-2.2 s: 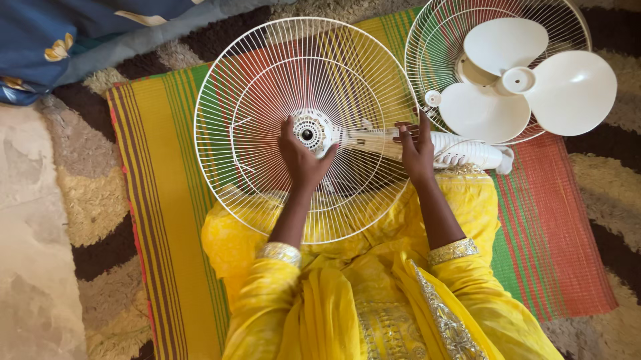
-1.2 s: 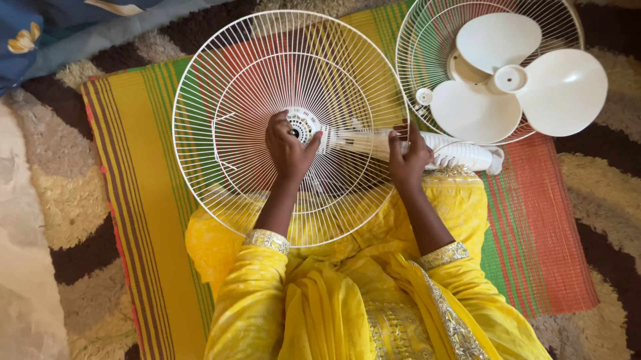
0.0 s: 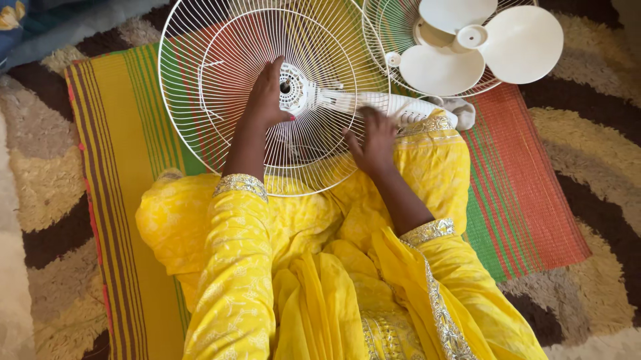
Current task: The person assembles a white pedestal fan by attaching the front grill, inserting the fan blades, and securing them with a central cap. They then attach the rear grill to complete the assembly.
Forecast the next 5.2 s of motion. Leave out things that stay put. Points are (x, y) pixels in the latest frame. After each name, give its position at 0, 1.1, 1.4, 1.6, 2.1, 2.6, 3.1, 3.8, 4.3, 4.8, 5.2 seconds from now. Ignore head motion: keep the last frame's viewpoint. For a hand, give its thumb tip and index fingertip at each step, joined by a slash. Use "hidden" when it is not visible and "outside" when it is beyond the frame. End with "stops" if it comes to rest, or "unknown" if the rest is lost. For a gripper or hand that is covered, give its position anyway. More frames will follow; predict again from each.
white fan body with wire grill: (280, 87) (282, 76) (279, 78) (279, 78) (276, 69) (273, 72) (264, 67) (264, 66) (266, 70) (261, 67) (262, 64)
left hand: (297, 120)/(282, 58) (308, 119)/(285, 56) (309, 117)/(282, 57) (310, 117)/(284, 57) (191, 83)/(145, 47) (179, 107)/(160, 68) (172, 97)/(144, 60) (168, 83)/(165, 69) (172, 87)/(171, 66) (167, 86)/(168, 62) (166, 84)/(170, 63)
right hand: (343, 131)/(360, 109) (296, 188)/(323, 176) (298, 187)/(325, 176) (300, 188)/(327, 175) (307, 180)/(316, 166) (288, 125)/(305, 76) (263, 102)/(279, 68) (262, 92)/(283, 70) (265, 110)/(276, 65) (272, 103)/(281, 67) (271, 101)/(284, 67)

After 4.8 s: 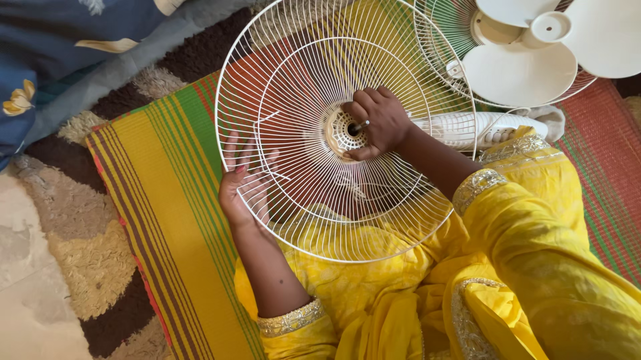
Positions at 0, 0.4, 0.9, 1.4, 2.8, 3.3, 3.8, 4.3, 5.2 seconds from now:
white fan body with wire grill: (348, 129) (348, 126) (354, 120) (352, 128) (361, 124) (349, 144) stops
white three-blade fan propeller: (550, 28) (550, 28) (550, 28) (550, 28) outside (385, 84) (357, 135) (349, 146) (359, 144)
left hand: (244, 167)/(234, 134) (241, 164)/(235, 132) (239, 151)/(207, 135) (362, 169)/(335, 126) (361, 173)/(340, 121) (281, 169)/(229, 150) (361, 187)/(327, 159) (380, 169)/(356, 136) (389, 165)/(363, 129)
right hand: (346, 151)/(348, 106) (347, 151)/(351, 106) (342, 146)/(353, 102) (421, 113)/(438, 71) (591, 27)/(588, 11) (487, 71)/(476, 63) (442, 101)/(428, 98) (433, 109)/(420, 105) (445, 104)/(431, 100)

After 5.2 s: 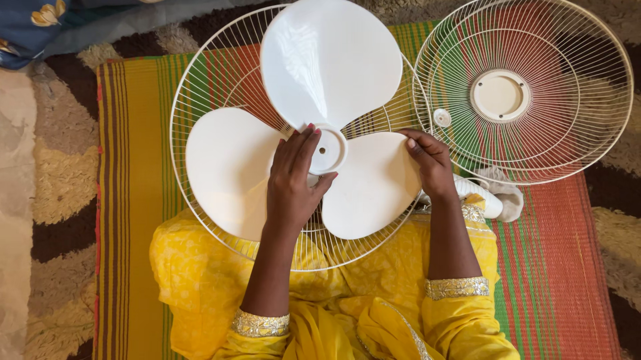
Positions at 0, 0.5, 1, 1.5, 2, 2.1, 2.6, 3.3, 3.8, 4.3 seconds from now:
white three-blade fan propeller: (322, 150) (322, 144) (317, 151) (313, 150) (323, 152) (323, 152) (324, 153) (309, 162) (301, 158) (298, 159)
small white screw cap: (442, 118) (442, 118) (442, 118) (442, 118) (448, 112) (447, 111) (461, 97) (318, 158) (315, 156) (312, 158)
left hand: (333, 175)/(316, 131) (333, 171)/(316, 125) (325, 176)/(310, 139) (322, 175)/(314, 151) (320, 167)/(316, 156) (320, 167)/(316, 156) (324, 165)/(319, 149) (321, 185)/(309, 138) (313, 186)/(309, 140) (315, 183)/(303, 136)
right hand: (409, 143)/(399, 134) (405, 138)/(396, 129) (394, 142)/(395, 125) (421, 127)/(424, 112) (451, 123)/(454, 102) (446, 121)/(449, 99) (454, 102)/(470, 87) (326, 166)/(319, 139) (325, 175)/(319, 147) (315, 172)/(316, 146)

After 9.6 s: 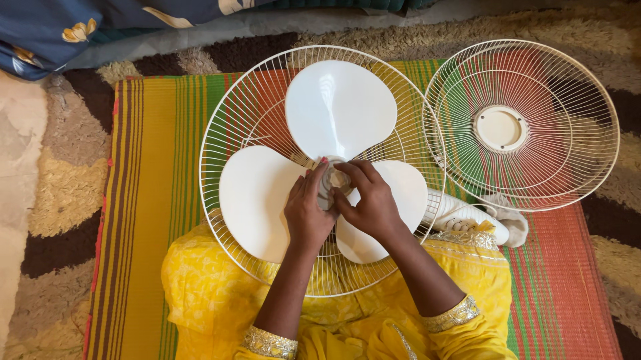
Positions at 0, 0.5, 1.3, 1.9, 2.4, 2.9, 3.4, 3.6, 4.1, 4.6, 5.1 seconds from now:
left hand: (336, 194)/(324, 163) (335, 195)/(324, 161) (336, 198)/(324, 161) (335, 199)/(323, 163) (342, 215)/(325, 162) (325, 204)/(322, 157) (322, 203)/(323, 166) (322, 204)/(321, 165) stops
right hand: (337, 193)/(339, 165) (330, 189)/(347, 173) (328, 186)/(349, 176) (328, 190)/(346, 174) (338, 191)/(345, 169) (332, 188)/(343, 172) (329, 185)/(342, 168) (329, 187)/(343, 173) (335, 188)/(344, 176) (335, 187)/(342, 170) (339, 187)/(347, 165)

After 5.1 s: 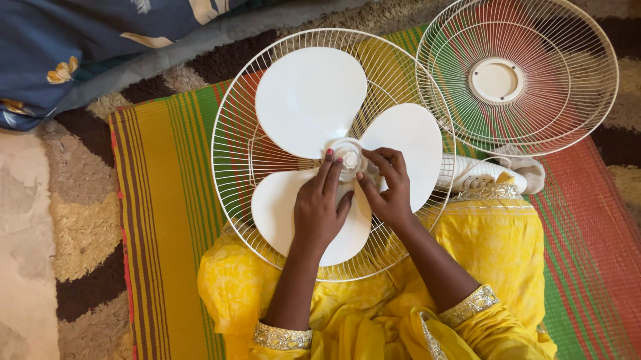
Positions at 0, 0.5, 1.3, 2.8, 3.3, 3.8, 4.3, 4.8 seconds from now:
left hand: (350, 193)/(338, 159) (344, 196)/(332, 161) (340, 196)/(332, 142) (345, 191)/(334, 142) (342, 193)/(334, 144) (345, 193)/(336, 141) (347, 194)/(342, 156) (349, 193)/(346, 153)
right hand: (359, 176)/(364, 153) (352, 172)/(354, 149) (348, 179)/(340, 162) (344, 176)/(354, 157) (342, 178)/(352, 152) (345, 178)/(353, 157) (349, 179)/(364, 163) (356, 175)/(365, 166)

